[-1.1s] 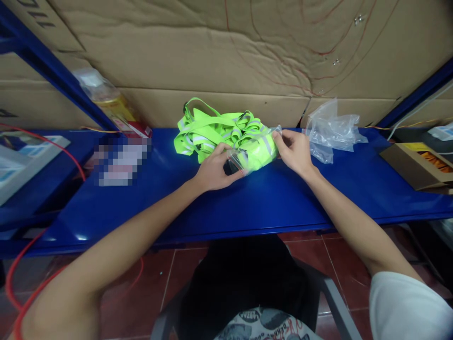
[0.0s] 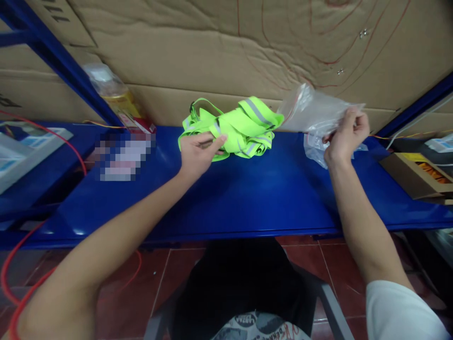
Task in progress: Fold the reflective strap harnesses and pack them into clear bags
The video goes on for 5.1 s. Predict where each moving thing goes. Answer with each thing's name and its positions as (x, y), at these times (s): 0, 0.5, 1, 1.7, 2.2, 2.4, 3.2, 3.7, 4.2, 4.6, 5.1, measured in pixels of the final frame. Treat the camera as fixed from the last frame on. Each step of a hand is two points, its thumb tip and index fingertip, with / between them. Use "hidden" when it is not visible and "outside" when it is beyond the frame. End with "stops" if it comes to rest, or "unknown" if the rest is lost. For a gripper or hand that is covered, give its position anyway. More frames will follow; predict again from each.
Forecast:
neon green reflective harness with black buckle: (241, 126) (228, 137) (238, 139) (245, 150) (246, 155) (247, 155) (245, 148) (250, 153) (250, 163) (267, 166) (261, 164)
clear plastic bag: (315, 111) (314, 115) (300, 117) stops
loosely rolled neon green reflective harness: (259, 144) (259, 144) (272, 137) (282, 131) stops
left hand: (230, 137)/(219, 153) (232, 153)/(231, 144) (236, 152)/(226, 154) (242, 160)/(241, 156) (233, 158)/(244, 153) (228, 154)/(242, 155) (226, 150)/(217, 137) (243, 170)/(245, 164) (244, 164)/(228, 173) (248, 181)/(250, 152) (246, 167)/(240, 141)
right hand: (355, 103)/(346, 120) (312, 126)/(329, 108) (262, 159)/(263, 143) (253, 165)/(250, 140) (252, 171)/(251, 146) (248, 175)/(251, 148) (262, 158)/(258, 153) (256, 160)/(256, 147) (262, 165)/(258, 160) (272, 145)/(278, 144) (269, 142)/(264, 137)

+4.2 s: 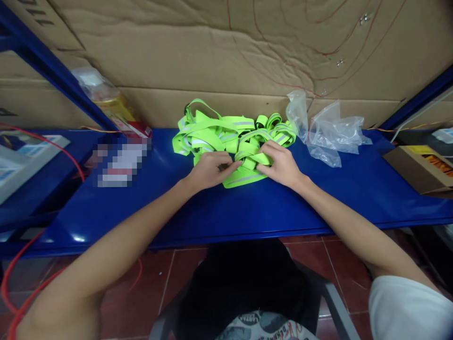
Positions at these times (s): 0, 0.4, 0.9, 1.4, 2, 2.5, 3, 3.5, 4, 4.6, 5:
neon green reflective harness with black buckle: (248, 162) (265, 166) (259, 164) (248, 169) (261, 174) (252, 167) (257, 169) (256, 167) (253, 207) (252, 219) (250, 205)
left hand: (242, 165)/(226, 174) (246, 181)/(247, 152) (244, 167)/(237, 141) (229, 152)/(226, 131) (249, 183)/(247, 153) (236, 150)/(225, 171) (242, 171)/(242, 154) (227, 159)/(239, 150) (232, 176)/(237, 182) (232, 228)/(242, 227) (226, 201)/(231, 204)
right hand: (261, 164)/(257, 159) (270, 143)/(276, 142) (266, 141)/(262, 136) (246, 192)/(240, 158) (257, 154)/(255, 146) (262, 158)/(257, 137) (256, 160)/(269, 155) (274, 160)/(258, 148) (267, 197)/(256, 195) (270, 201)/(261, 203) (272, 193)/(262, 193)

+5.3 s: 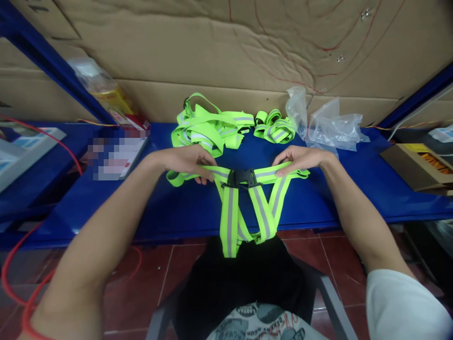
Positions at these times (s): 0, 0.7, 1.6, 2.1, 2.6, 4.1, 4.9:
neon green reflective harness with black buckle: (246, 194) (244, 176) (245, 171) (248, 176) (244, 173) (244, 169) (248, 173)
left hand: (215, 179)/(217, 181) (199, 142)/(191, 127) (192, 125)/(174, 126) (193, 151)/(192, 140) (192, 139)/(187, 127) (165, 94)/(168, 120) (210, 127)/(194, 92)
right hand: (278, 179)/(273, 176) (289, 155)/(297, 146) (294, 136)/(308, 146) (291, 147)/(301, 143) (295, 144)/(298, 143) (304, 116)/(301, 111) (299, 116)/(294, 123)

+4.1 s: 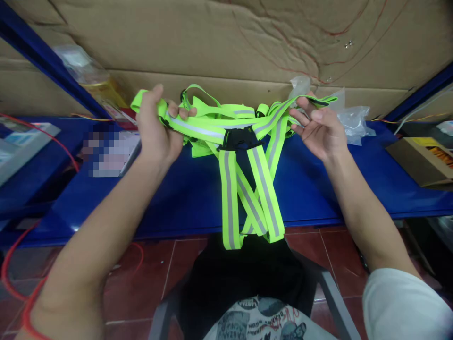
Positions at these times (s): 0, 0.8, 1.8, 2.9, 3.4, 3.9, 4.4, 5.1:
neon green reflective harness with black buckle: (245, 165) (250, 169) (247, 173) (250, 184) (250, 185) (254, 188) (259, 185) (259, 183)
left hand: (159, 85)/(164, 113) (208, 121)/(190, 82) (224, 137)/(220, 119) (249, 172)/(247, 151) (246, 170)/(249, 163) (252, 173)/(258, 164) (243, 154)/(247, 156) (243, 160)/(252, 150)
right hand: (310, 108)/(306, 102) (303, 108)/(297, 116) (274, 124)/(273, 130) (255, 164)/(253, 158) (265, 161)/(263, 154) (245, 156)/(253, 149) (242, 167)/(249, 156) (258, 157)/(251, 144)

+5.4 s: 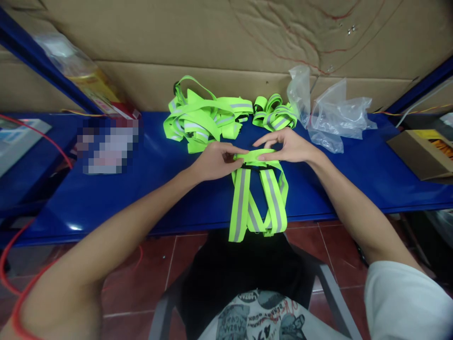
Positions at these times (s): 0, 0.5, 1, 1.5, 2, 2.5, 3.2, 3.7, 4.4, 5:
neon green reflective harness with black buckle: (258, 179) (256, 178) (253, 175) (251, 180) (251, 180) (250, 175) (244, 172) (247, 167) (244, 159) (247, 158)
left hand: (244, 161)/(250, 155) (244, 164)/(248, 142) (241, 155)/(242, 136) (236, 157)/(243, 154) (237, 164)/(242, 156) (239, 167)/(244, 143) (235, 161)/(242, 159) (239, 160)/(236, 138) (236, 153)/(236, 139) (234, 161)/(238, 148)
right hand: (259, 162)/(253, 150) (260, 169)/(258, 155) (255, 155)/(257, 145) (259, 160)/(255, 147) (262, 160)/(257, 152) (262, 165)/(258, 150) (259, 164)/(257, 147) (259, 162)/(259, 142) (258, 155)/(255, 145) (251, 168)/(253, 150)

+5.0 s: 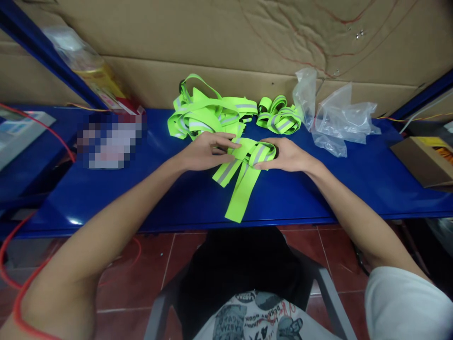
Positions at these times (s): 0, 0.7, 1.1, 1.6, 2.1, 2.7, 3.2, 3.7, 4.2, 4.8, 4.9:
neon green reflective harness with black buckle: (250, 159) (250, 156) (252, 156) (253, 154) (258, 143) (256, 135) (256, 137) (256, 141) (259, 140) (256, 145) (255, 147)
left hand: (237, 161)/(241, 148) (241, 159)/(239, 144) (243, 153)/(245, 146) (242, 159)/(244, 142) (249, 152)/(252, 130) (251, 146)/(252, 121) (243, 143)/(257, 133) (240, 148)/(259, 141) (250, 159)/(252, 125) (252, 156)/(251, 130) (255, 159)/(252, 131)
right hand: (254, 168)/(256, 151) (257, 158)/(258, 153) (256, 164)/(262, 158) (255, 164)/(259, 153) unknown

